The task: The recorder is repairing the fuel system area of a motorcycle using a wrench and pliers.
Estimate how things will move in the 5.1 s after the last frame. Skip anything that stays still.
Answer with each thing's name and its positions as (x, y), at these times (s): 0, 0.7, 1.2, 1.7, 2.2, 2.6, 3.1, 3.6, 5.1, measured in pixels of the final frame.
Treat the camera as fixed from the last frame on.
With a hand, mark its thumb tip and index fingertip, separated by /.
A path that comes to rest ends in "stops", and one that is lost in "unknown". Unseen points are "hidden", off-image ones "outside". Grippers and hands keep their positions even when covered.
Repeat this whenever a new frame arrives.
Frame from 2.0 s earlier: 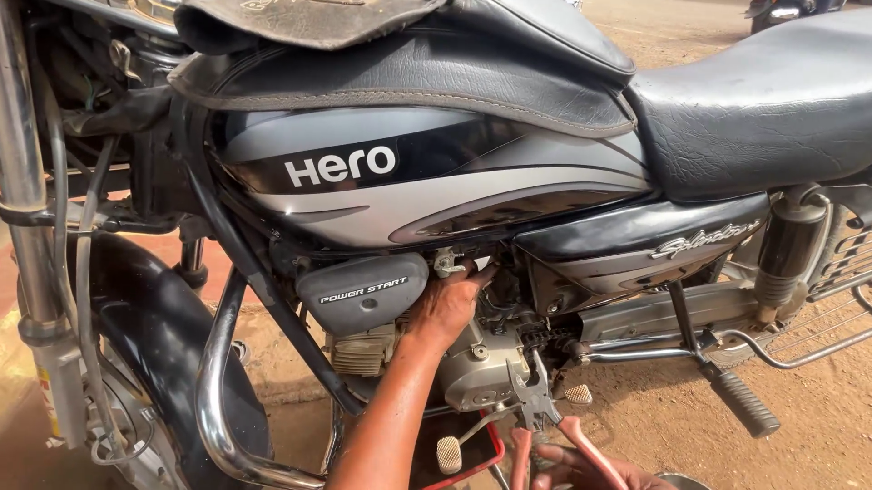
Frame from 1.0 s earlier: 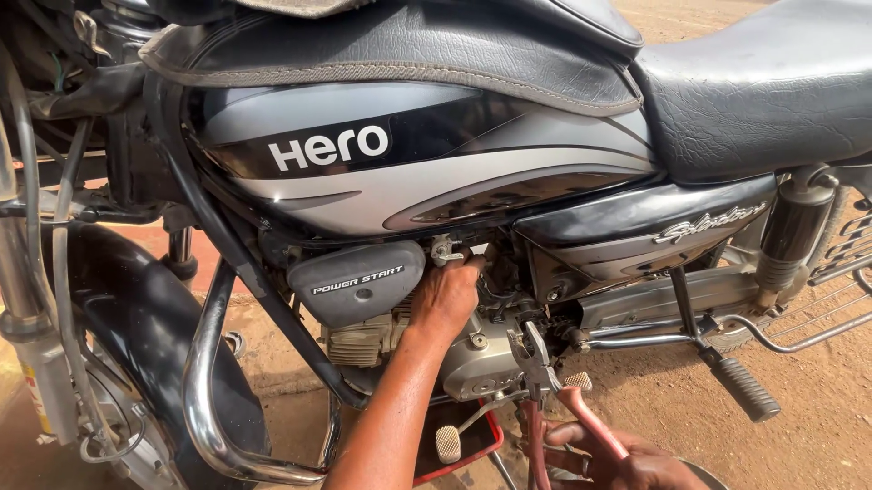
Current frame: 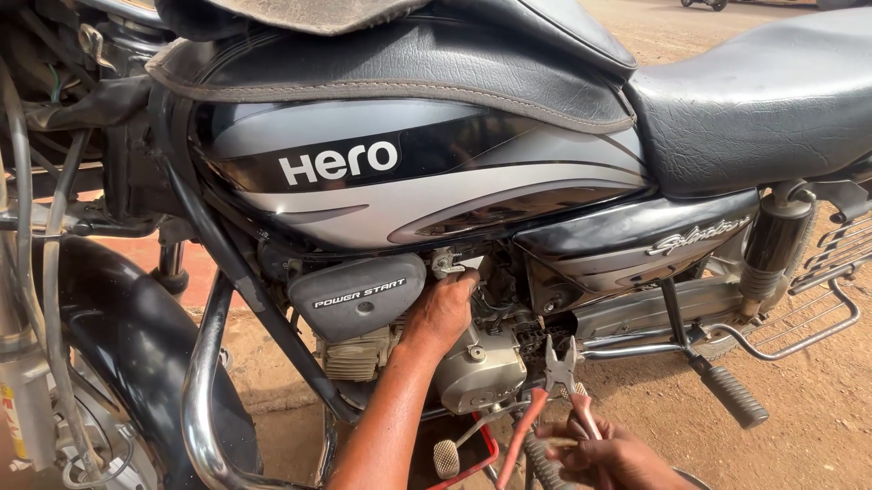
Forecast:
red-handled pliers: (559, 388) (513, 341) (500, 325) (499, 323) (517, 338) (528, 429) (517, 475) (550, 397) (516, 330)
right hand: (575, 453)/(559, 417) (524, 365)/(502, 356) (497, 353)/(486, 346) (491, 357)/(508, 322) (509, 364)/(516, 351) (540, 446)/(528, 440) outside (572, 421)/(537, 403) (523, 343)/(505, 346)

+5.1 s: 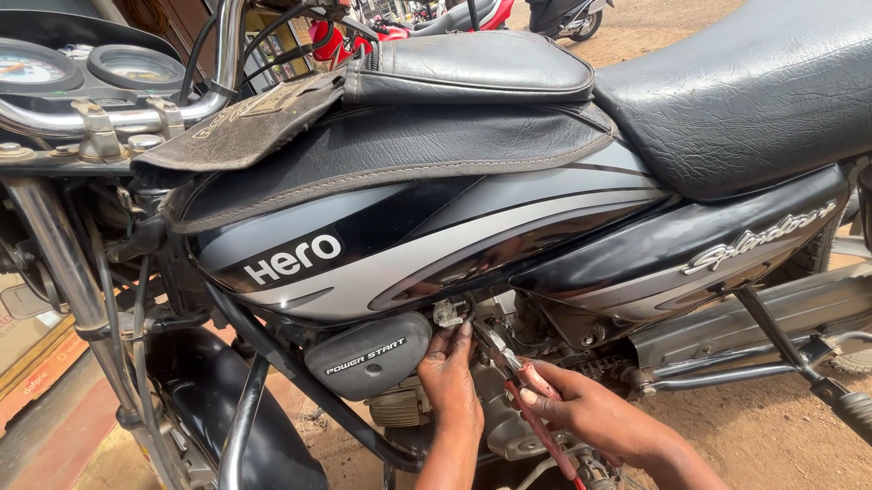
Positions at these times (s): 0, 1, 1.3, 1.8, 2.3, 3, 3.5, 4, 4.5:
red-handled pliers: (519, 377) (518, 363) (518, 365) (518, 364) (522, 364) (506, 366) (511, 357) (513, 357) (494, 364)
left hand: (466, 327)/(464, 316) (470, 330)/(471, 320) (468, 328)/(471, 319) (467, 328)/(469, 317) (469, 329)/(472, 316) (464, 330)/(472, 327) (459, 328)/(467, 351) (451, 328)/(444, 342) (455, 331)/(451, 347)
right hand: (522, 394)/(514, 394) (519, 397)/(515, 337) (513, 396)/(512, 338) (515, 396)/(509, 335) (518, 394)/(514, 335) (505, 382)/(491, 350) (506, 378)/(491, 340) (505, 378)/(497, 339) (482, 410)/(495, 330)

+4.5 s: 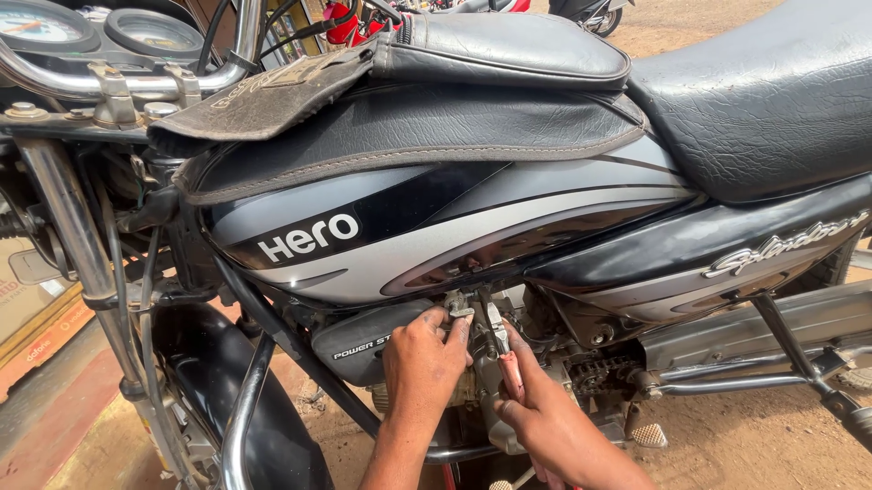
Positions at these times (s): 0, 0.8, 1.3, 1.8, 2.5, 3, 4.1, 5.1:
red-handled pliers: (505, 354) (528, 341) (532, 346) (522, 341) (517, 346) (510, 343) (527, 356) (522, 353)
left hand: (467, 319)/(462, 335) (465, 319)/(462, 337) (465, 318)/(462, 338) (466, 319)/(459, 336) (466, 319)/(461, 339) (470, 318)/(460, 336) (484, 320)/(497, 316) (480, 320)/(494, 319)
right hand: (491, 399)/(506, 320) (535, 373)/(524, 319) (533, 387)/(518, 312) (522, 387)/(515, 308) (522, 390)/(514, 317) (511, 382)/(511, 311) (537, 400)/(516, 332) (522, 391)/(515, 321)

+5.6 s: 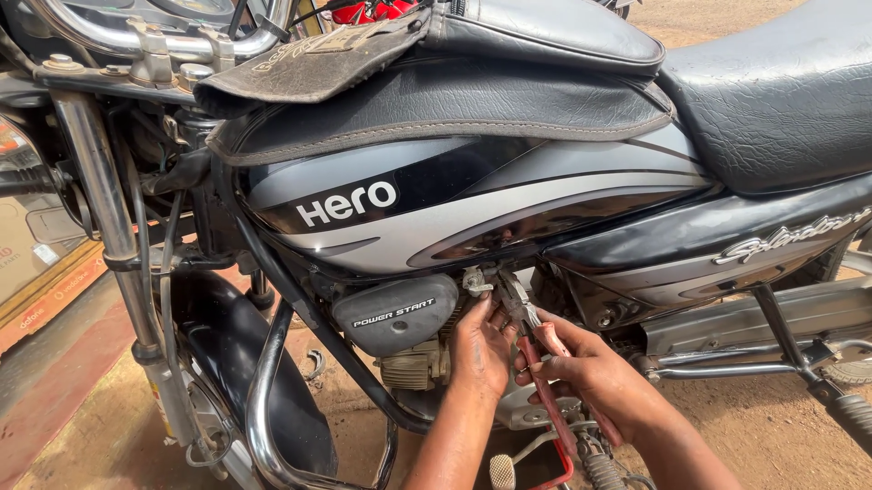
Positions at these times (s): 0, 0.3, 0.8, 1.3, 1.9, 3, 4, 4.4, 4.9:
red-handled pliers: (534, 332) (536, 332) (542, 333) (536, 333) (540, 336) (535, 333) (541, 339) (566, 335) (558, 339)
left hand: (484, 297)/(497, 287) (490, 298)/(491, 284) (495, 296)/(500, 281) (496, 297)/(502, 278) (490, 294)/(504, 276) (497, 296)/(506, 275) stops
right hand: (538, 360)/(524, 314) (537, 350)/(527, 316) (544, 362)/(530, 315) (533, 363)/(529, 304) (541, 369)/(532, 301) (533, 370)/(536, 297) (533, 361)/(544, 320) (564, 357)/(568, 313) (555, 367)/(561, 318)

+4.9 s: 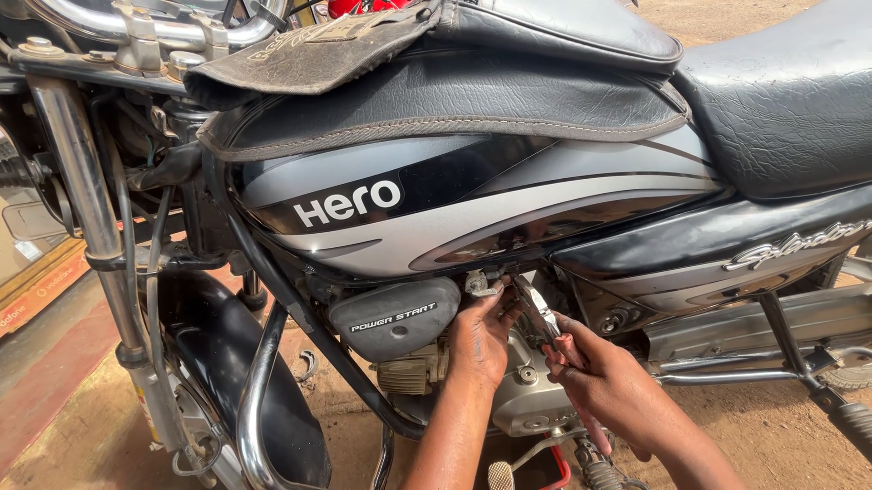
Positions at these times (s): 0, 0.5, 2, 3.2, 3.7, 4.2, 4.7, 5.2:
red-handled pliers: (556, 340) (537, 342) (535, 339) (574, 346) (585, 354) (577, 361) (596, 356) (599, 358)
black rubber fuel hose: (505, 282) (505, 281) (505, 280) (519, 295) (535, 305) (528, 312) (536, 303) (539, 299)
left hand: (495, 291)/(500, 279) (490, 298)/(494, 286) (490, 295)/(499, 275) (496, 295)/(505, 306) (498, 290)/(496, 321) (480, 304)/(471, 309) (502, 287)/(508, 282) (504, 287)/(507, 282)
right hand: (553, 369)/(558, 319) (529, 369)/(537, 321) (527, 356)/(528, 316) (570, 377)/(563, 330) (582, 385)/(576, 350) (578, 394)/(576, 371) (599, 389)/(599, 377) (598, 391)/(599, 368)

